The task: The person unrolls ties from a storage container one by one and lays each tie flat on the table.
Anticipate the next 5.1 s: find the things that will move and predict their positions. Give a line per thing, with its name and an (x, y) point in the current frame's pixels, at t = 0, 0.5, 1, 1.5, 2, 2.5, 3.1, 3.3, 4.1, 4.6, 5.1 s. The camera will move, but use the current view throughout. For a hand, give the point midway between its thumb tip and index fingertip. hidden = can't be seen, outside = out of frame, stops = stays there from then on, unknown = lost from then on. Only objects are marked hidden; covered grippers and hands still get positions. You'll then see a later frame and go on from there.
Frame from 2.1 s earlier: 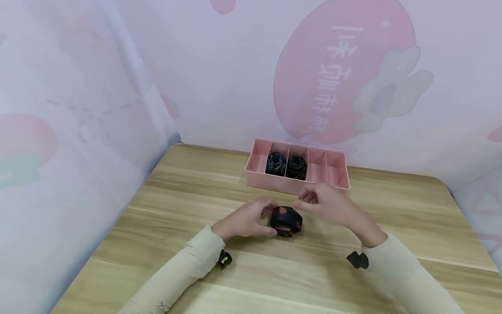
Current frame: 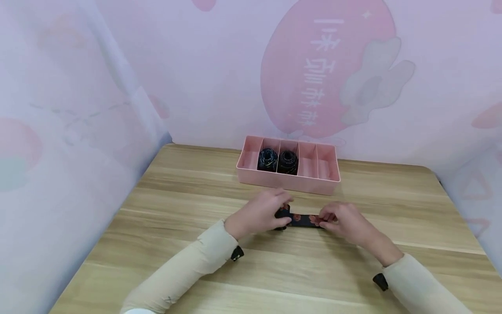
black tie with orange flowers: (298, 220) (295, 219) (291, 219) (298, 221) (289, 219) (293, 221) (277, 218) (278, 218) (276, 217) (296, 220) (285, 218)
left hand: (285, 210) (276, 213) (258, 209) (269, 210) (244, 208) (253, 206) (216, 202) (227, 198) (210, 201) (240, 210) (212, 205)
right hand: (313, 222) (313, 223) (330, 224) (334, 225) (335, 225) (334, 226) (335, 226) (336, 226) (344, 227) (354, 228) (359, 227)

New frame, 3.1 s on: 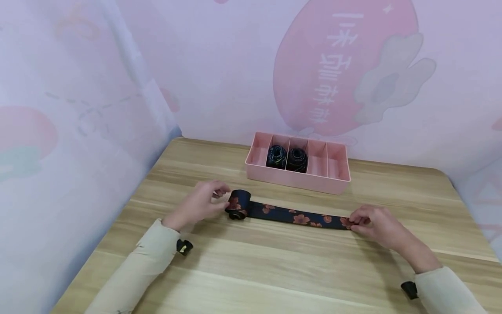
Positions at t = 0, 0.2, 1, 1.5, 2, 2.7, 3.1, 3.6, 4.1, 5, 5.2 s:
black tie with orange flowers: (285, 215) (287, 216) (284, 214) (304, 218) (293, 215) (302, 217) (287, 214) (290, 214) (287, 213) (294, 213) (292, 211)
left hand: (225, 197) (236, 194) (219, 196) (249, 205) (221, 200) (235, 205) (208, 195) (212, 194) (206, 195) (198, 188) (191, 183)
right hand: (343, 226) (344, 226) (352, 227) (362, 228) (368, 227) (371, 227) (371, 227) (377, 230) (383, 231) (399, 232) (405, 233)

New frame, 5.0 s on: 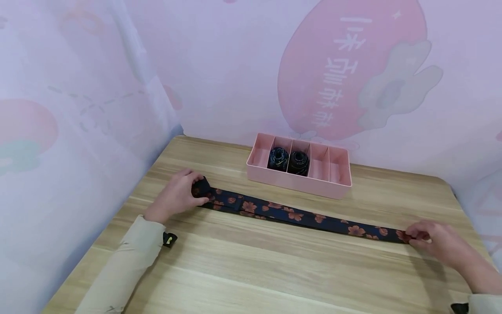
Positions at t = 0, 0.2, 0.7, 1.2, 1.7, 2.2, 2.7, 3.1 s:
left hand: (198, 188) (191, 182) (176, 180) (174, 184) (173, 185) (172, 185) (187, 160) (231, 146)
right hand: (399, 240) (405, 240) (412, 237) (413, 237) (413, 235) (414, 232) (399, 194) (345, 156)

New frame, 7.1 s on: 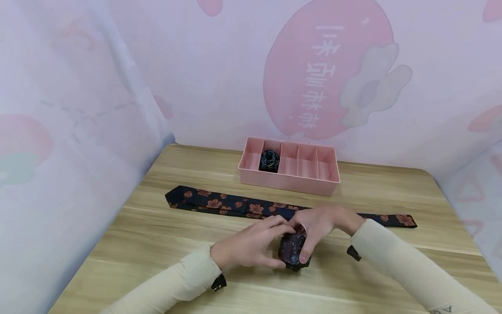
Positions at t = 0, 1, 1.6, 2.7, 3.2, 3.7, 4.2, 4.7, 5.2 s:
purple tie with blue flowers: (293, 249) (295, 245) (295, 243) (298, 243) (303, 246) (318, 248) (294, 247) (309, 247) (296, 246)
left hand: (284, 248) (287, 242) (286, 240) (291, 240) (272, 232) (295, 251) (251, 245) (271, 247) (235, 244)
right hand: (287, 251) (298, 241) (304, 238) (316, 248) (340, 248) (341, 249) (342, 248) (350, 248) (360, 248)

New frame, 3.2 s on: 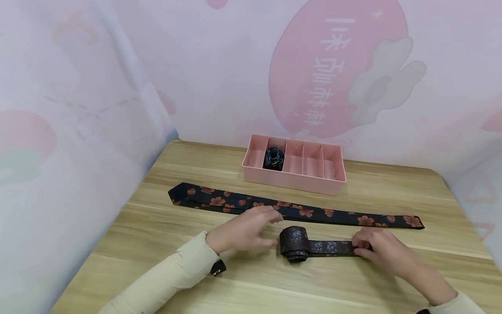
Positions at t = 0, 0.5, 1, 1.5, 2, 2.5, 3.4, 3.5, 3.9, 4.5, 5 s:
purple tie with blue flowers: (307, 246) (323, 248) (298, 247) (313, 247) (301, 246) (320, 246) (313, 243) (311, 242) (298, 241) (298, 240) (294, 239)
left hand: (276, 231) (299, 251) (255, 244) (275, 246) (239, 243) (267, 249) (255, 246) (253, 247) (223, 242) (220, 238) (201, 235)
right hand: (345, 249) (346, 250) (347, 249) (355, 249) (366, 249) (371, 250) (380, 250) (380, 250) (380, 250) (384, 250) (389, 250)

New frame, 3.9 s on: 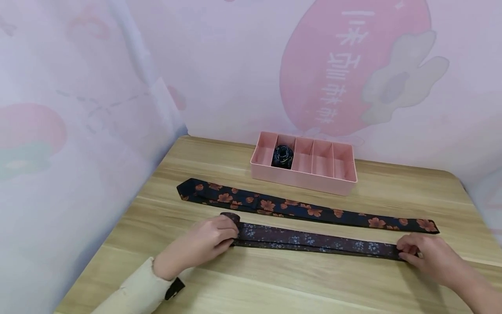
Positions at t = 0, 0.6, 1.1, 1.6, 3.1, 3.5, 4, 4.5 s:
purple tie with blue flowers: (306, 241) (305, 239) (301, 239) (298, 238) (285, 236) (285, 235) (282, 234) (278, 234)
left hand: (229, 239) (227, 235) (208, 231) (195, 217) (163, 216) (168, 211) (160, 205) (153, 206)
right hand: (391, 254) (395, 254) (400, 254) (411, 255) (413, 256) (415, 255) (416, 253) (408, 249)

